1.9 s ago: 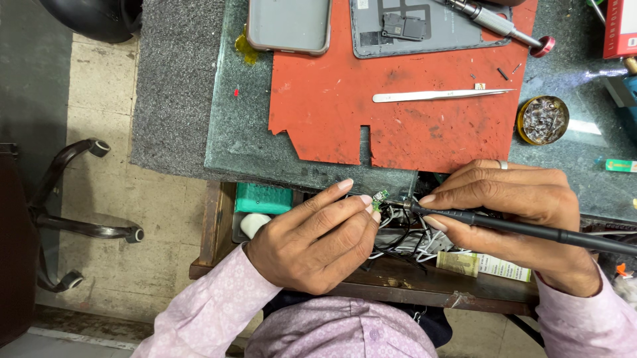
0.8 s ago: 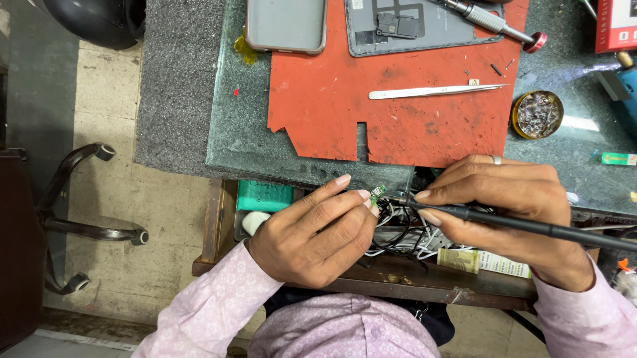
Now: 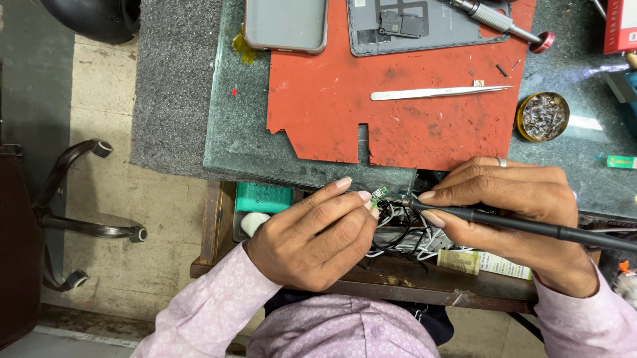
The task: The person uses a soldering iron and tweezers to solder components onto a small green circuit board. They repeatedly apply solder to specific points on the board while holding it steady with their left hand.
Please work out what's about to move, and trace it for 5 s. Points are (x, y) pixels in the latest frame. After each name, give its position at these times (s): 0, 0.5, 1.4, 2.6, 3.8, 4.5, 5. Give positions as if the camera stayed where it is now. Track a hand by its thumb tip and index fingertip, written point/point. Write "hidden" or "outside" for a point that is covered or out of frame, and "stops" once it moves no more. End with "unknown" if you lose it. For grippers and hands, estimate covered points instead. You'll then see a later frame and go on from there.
black soldering iron: (513, 225) (509, 223) (508, 224) (507, 230) (501, 239) (499, 240) (496, 231)
right hand: (432, 217)/(431, 196) (430, 217)/(430, 194) (432, 215)/(435, 196) (446, 210)/(452, 199) (428, 209)/(437, 204) (425, 208)/(441, 207) (429, 200)/(442, 205)

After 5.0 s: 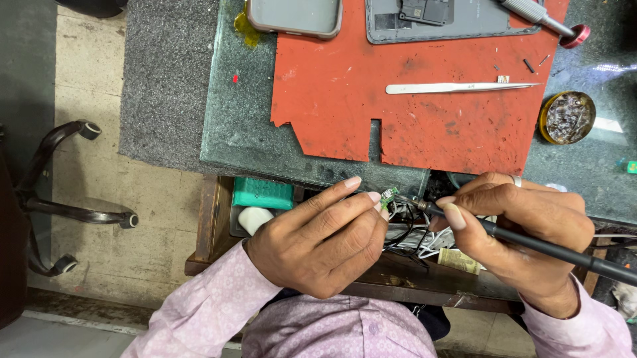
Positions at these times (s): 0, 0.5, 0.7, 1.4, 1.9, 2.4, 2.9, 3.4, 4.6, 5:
right hand: (445, 202)/(458, 208) (441, 211)/(459, 209) (443, 205)/(458, 206) (446, 201)/(455, 202) (443, 202)/(458, 207) (443, 202)/(458, 209) (438, 207)/(448, 209) (436, 209)/(447, 206) (439, 204)/(451, 205) (443, 226)/(445, 201)

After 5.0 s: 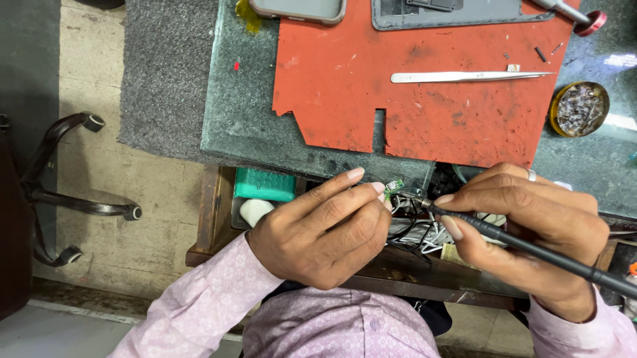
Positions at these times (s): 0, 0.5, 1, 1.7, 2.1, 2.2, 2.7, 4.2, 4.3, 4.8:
small green circuit board: (391, 188) (390, 189) (391, 189) (391, 189) (390, 189) (390, 189) (391, 189) (397, 197) (408, 208) (445, 213)
black soldering iron: (518, 243) (519, 249) (521, 250) (522, 252) (521, 252) (521, 252) (521, 250) (552, 241) (549, 240) (560, 243)
left hand: (373, 213)/(381, 212) (373, 215)/(380, 212) (372, 216)/(382, 212) (373, 216)/(382, 212) (373, 215)/(382, 211) (373, 215)/(382, 211) (373, 214)/(383, 211) (386, 213)/(397, 201) (399, 210)/(404, 197) (439, 215)/(438, 196)
right hand: (447, 222)/(450, 196) (439, 228)/(440, 200) (439, 225)/(444, 195) (439, 224)/(442, 193) (441, 222)/(445, 196) (443, 222)/(445, 194) (440, 216)/(447, 195) (482, 214)/(484, 184) (478, 214)/(485, 189) (469, 225)/(504, 202)

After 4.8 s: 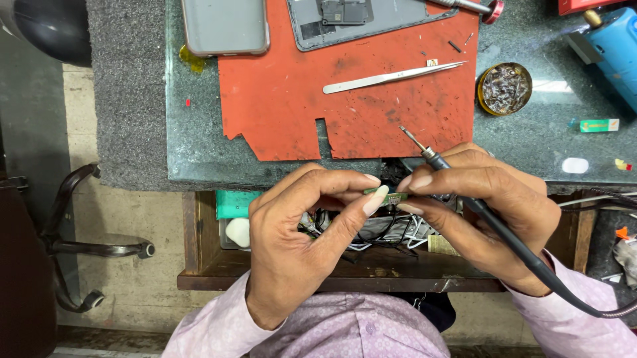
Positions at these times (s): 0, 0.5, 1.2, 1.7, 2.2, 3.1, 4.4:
small green circuit board: (390, 199) (385, 179) (385, 123) (386, 106) stops
black soldering iron: (482, 209) (505, 195) (553, 122) outside outside outside outside
silver tweezers: (390, 77) (390, 77) (501, 34) outside outside outside outside
left hand: (372, 201)/(368, 184) (367, 172)/(368, 158) (403, 102)/(406, 86) (553, 115)/(551, 38) (551, 109)/(578, 40) (544, 114)/(558, 46) (403, 93)/(407, 56)
right hand: (407, 206)/(426, 179) (452, 176)/(459, 154) (537, 54)/(536, 9) outside (635, 74)/outside (620, 75)/outside (605, 108)/(633, 110)

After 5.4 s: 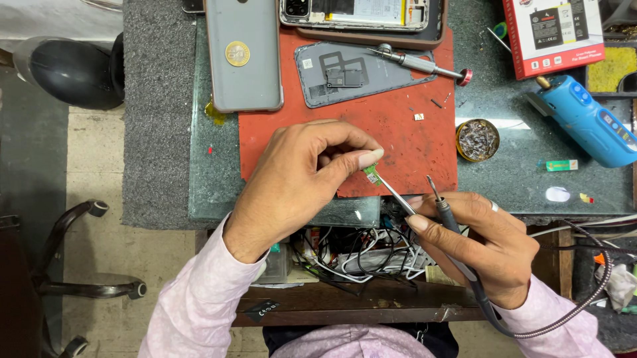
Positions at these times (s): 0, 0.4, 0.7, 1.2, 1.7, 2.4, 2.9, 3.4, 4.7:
small green circuit board: (370, 171) (369, 172) (367, 169) (382, 165) (383, 164) (381, 167) (378, 167) (377, 169) (360, 160)
black soldering iron: (458, 239) (453, 239) (452, 241) (517, 231) (519, 218) (520, 221) (516, 227) (503, 224) (595, 184)
silver tweezers: (423, 224) (421, 224) (421, 225) (480, 216) (477, 194) (474, 195) (471, 202) (461, 203) (513, 110)
left hand: (372, 157)/(375, 152) (372, 157)/(371, 153) (372, 154)/(371, 149) (373, 157)/(372, 152) (372, 158)/(371, 152) (371, 160)/(371, 153) (372, 154)/(372, 144) (369, 156)/(372, 145) (355, 149)/(357, 136)
right hand: (411, 225)/(415, 217) (406, 227)/(407, 216) (409, 229)/(408, 221) (458, 204)/(478, 205) (457, 183)/(472, 189) (452, 182)/(466, 188) (448, 192)/(469, 189) (437, 199)/(453, 194) (575, 145)/(575, 114)

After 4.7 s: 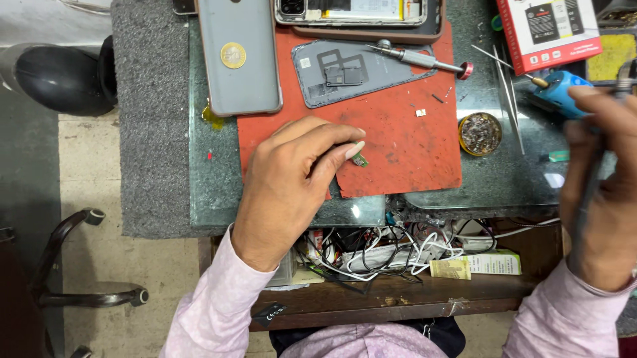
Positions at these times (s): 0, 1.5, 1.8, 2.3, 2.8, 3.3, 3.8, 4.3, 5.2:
black soldering iron: (593, 174) (492, 198) (497, 197) (492, 200) (491, 205) stops
left hand: (353, 149)/(355, 135) (357, 175)/(360, 157) (345, 182)/(368, 157) stops
right hand: (573, 135)/(573, 105) (418, 177)/(430, 159) (421, 178)/(433, 160) (413, 179)/(427, 163) (409, 182)/(421, 163) stops

